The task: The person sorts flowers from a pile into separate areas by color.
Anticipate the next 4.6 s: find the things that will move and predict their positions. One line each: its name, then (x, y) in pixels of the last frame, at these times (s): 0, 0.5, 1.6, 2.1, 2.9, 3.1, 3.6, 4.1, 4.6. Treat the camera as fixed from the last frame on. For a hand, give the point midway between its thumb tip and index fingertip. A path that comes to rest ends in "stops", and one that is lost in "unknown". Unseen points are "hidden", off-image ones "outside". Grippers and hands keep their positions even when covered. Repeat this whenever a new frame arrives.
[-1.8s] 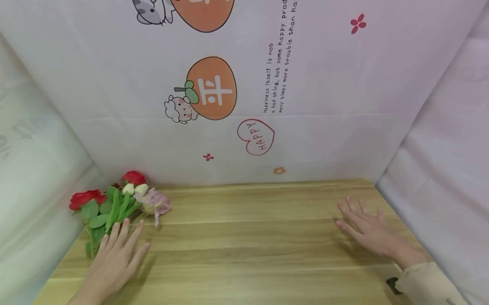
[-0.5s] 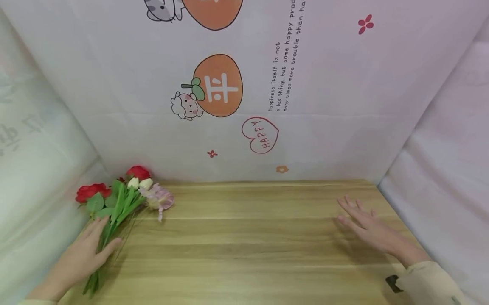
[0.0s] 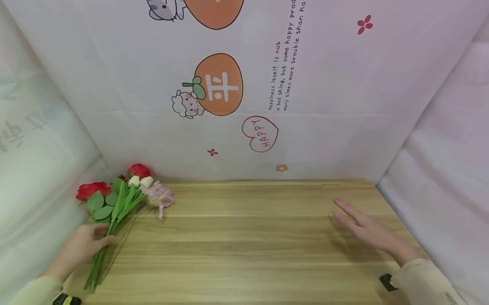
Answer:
white tulip: (122, 206) (122, 209) (121, 202) (117, 191) (169, 175) (189, 177) (230, 181) (249, 180) (252, 181)
pale pink flower: (155, 196) (141, 194) (158, 200) stops
left hand: (117, 232) (119, 236) (117, 227) (122, 210) (177, 195) (196, 195) (237, 197) (257, 197) (260, 194)
right hand: (340, 207) (340, 212) (313, 210) (303, 213) (272, 222) (267, 227) (255, 229) stops

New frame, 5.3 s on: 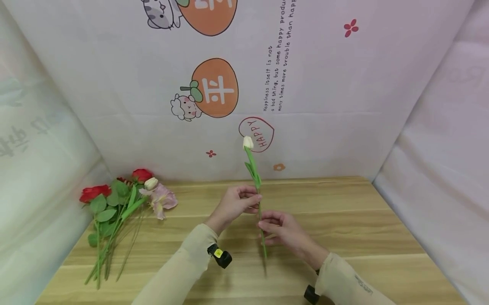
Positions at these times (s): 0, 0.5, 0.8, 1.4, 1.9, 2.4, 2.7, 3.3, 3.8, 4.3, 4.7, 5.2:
white tulip: (258, 186) (276, 189) (296, 188) (334, 190) (345, 196) (350, 204) stops
red rose: (98, 215) (98, 215) (98, 215) (98, 215) (98, 215) (98, 215) (98, 215) (98, 215) (98, 215) (89, 217) (85, 216) (77, 209)
left hand: (266, 196) (257, 202) (236, 206) (181, 213) (147, 220) (121, 228) (112, 231) (102, 234) (104, 236) (106, 239) (106, 239) (99, 231)
right hand: (263, 222) (284, 223) (304, 220) (345, 221) (361, 225) (367, 226) (365, 226) (361, 222) (360, 223) (359, 224) (358, 222) (356, 220)

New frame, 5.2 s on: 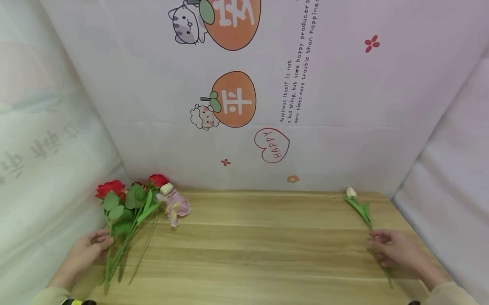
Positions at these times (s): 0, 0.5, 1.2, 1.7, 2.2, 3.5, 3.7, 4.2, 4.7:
red rose: (112, 213) (116, 208) (130, 201) (150, 196) (172, 192) (237, 193) (245, 192) (252, 195) (256, 197)
left hand: (115, 233) (118, 228) (137, 219) (156, 213) (178, 208) (244, 206) (251, 207) (258, 208) (262, 208)
right hand: (374, 239) (373, 238) (367, 235) (362, 232) (348, 231) (268, 243) (260, 243) (256, 245) (260, 239)

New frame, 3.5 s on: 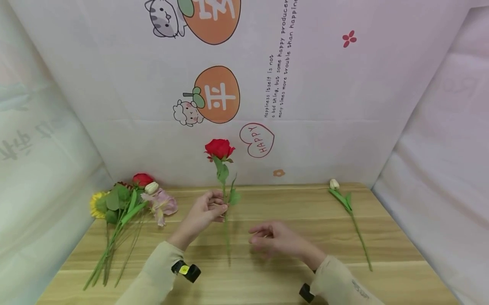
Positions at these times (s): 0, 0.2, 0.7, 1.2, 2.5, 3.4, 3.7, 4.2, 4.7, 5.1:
red rose: (224, 188) (231, 188) (238, 189) (242, 192) (256, 195) (299, 198) (307, 199) (314, 205) (310, 209) (309, 211)
left hand: (231, 201) (238, 201) (245, 203) (249, 202) (251, 205) (210, 225) (188, 231) (157, 235) (136, 243) (129, 246)
right hand: (255, 236) (247, 236) (244, 238) (248, 232) (262, 234) (305, 232) (314, 233) (323, 236) stops

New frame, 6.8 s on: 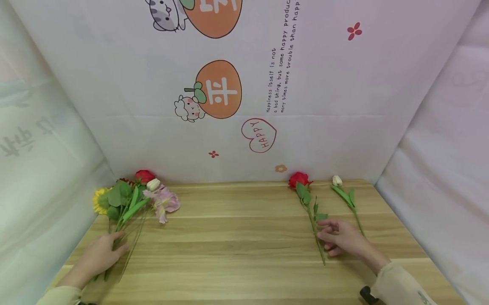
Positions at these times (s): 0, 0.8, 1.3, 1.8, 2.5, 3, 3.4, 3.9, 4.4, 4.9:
pale pink flower: (161, 202) (161, 202) (161, 203) (156, 206) (169, 214) (162, 201) (158, 191) (155, 181) (160, 174) (172, 169)
left hand: (132, 238) (135, 238) (135, 236) (136, 239) (135, 241) (133, 234) (135, 227) (144, 219) (159, 214) (179, 212)
right hand: (322, 230) (320, 230) (320, 230) (321, 232) (320, 232) (320, 232) (321, 231) (318, 229) (314, 229) (302, 229)

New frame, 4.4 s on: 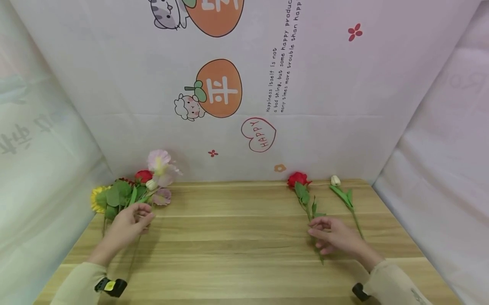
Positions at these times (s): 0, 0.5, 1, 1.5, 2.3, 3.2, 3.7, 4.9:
pale pink flower: (160, 173) (171, 168) (198, 162) (218, 161) (224, 159) (231, 167) (240, 171) (260, 190)
left hand: (158, 212) (178, 211) (201, 206) (219, 202) (236, 200) (242, 194) (238, 200) (185, 214)
right hand: (313, 228) (300, 228) (287, 229) (267, 233) (236, 237) (239, 235) (249, 232) (268, 231)

